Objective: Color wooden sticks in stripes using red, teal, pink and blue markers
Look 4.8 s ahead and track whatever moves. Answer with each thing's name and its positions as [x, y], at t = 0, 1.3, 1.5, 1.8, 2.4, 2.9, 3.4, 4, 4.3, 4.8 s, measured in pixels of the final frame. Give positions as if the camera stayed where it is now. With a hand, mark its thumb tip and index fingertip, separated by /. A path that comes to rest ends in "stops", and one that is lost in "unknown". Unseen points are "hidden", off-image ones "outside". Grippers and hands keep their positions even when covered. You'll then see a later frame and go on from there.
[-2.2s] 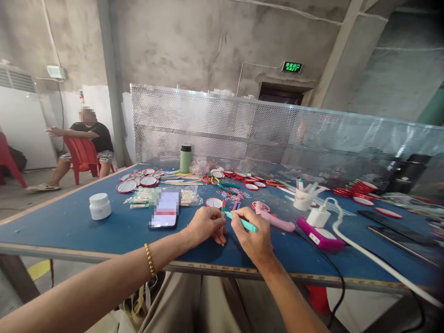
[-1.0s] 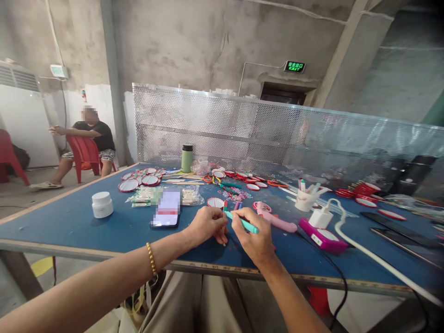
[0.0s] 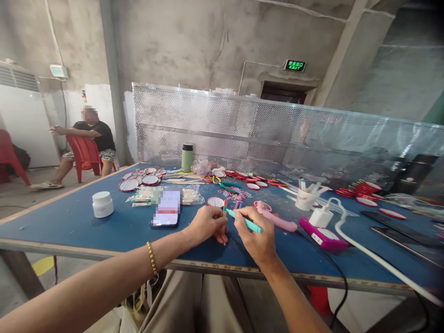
striped wooden stick: [225, 212] [224, 212] [225, 212] [225, 212] [225, 212] [225, 212] [221, 210] [224, 212] [218, 206] [224, 213]
teal marker: [245, 221] [243, 222] [243, 222] [244, 222] [249, 222] [253, 218] hidden [281, 199] [262, 201] [245, 210]
left hand: [233, 221]/[226, 227] [233, 220]/[226, 227] [235, 220]/[227, 227] [234, 221]/[226, 227] [233, 221]/[227, 227] [234, 221]/[227, 228] [232, 218]/[227, 220] [233, 220]/[227, 223] [226, 210]/[221, 217] [228, 218]/[225, 227]
right hand: [237, 213]/[235, 220] [236, 213]/[233, 220] [235, 213]/[232, 220] [237, 214]/[233, 220] [238, 213]/[236, 221] [239, 211]/[236, 217] [255, 199]/[248, 197] [254, 193]/[250, 195] [252, 199]/[244, 194] [244, 205]/[236, 207]

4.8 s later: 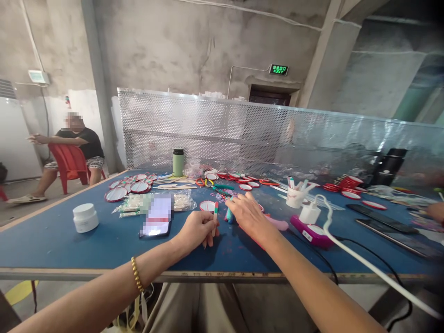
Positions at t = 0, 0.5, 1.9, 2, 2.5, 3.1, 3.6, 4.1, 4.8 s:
teal marker: [230, 215] [235, 223] [236, 217] stops
pink marker: [226, 216] [226, 216] [226, 216] [224, 216] [229, 218] [242, 222] [242, 229] [245, 234] [253, 239]
left hand: [220, 222]/[217, 231] [222, 223]/[218, 231] [221, 223]/[219, 229] [222, 221]/[219, 230] [221, 220]/[219, 229] [226, 225]/[219, 231] [217, 224]/[218, 232] [220, 228]/[220, 237] [222, 231]/[222, 241]
right hand: [235, 207]/[228, 209] [241, 214]/[232, 216] [228, 210]/[228, 214] [225, 210]/[224, 213] [233, 197]/[230, 199] [237, 217]/[234, 218] [236, 224]/[233, 221] [238, 227]/[233, 225] [238, 229]/[235, 225]

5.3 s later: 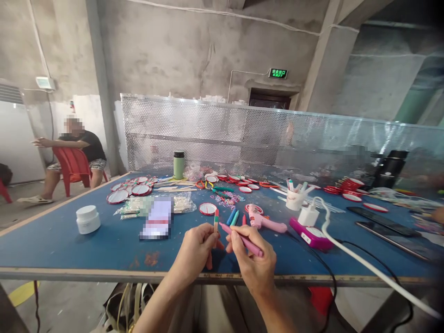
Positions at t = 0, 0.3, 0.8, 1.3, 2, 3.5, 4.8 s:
pink marker: [242, 240] [244, 240] [245, 241] [239, 242] [238, 243] [239, 244] [289, 255]
right hand: [234, 233]/[229, 233] [236, 232]/[231, 233] [235, 233]/[230, 234] [232, 237]/[225, 235] [230, 236]/[225, 235] [231, 236]/[225, 238] [272, 240]/[286, 215]

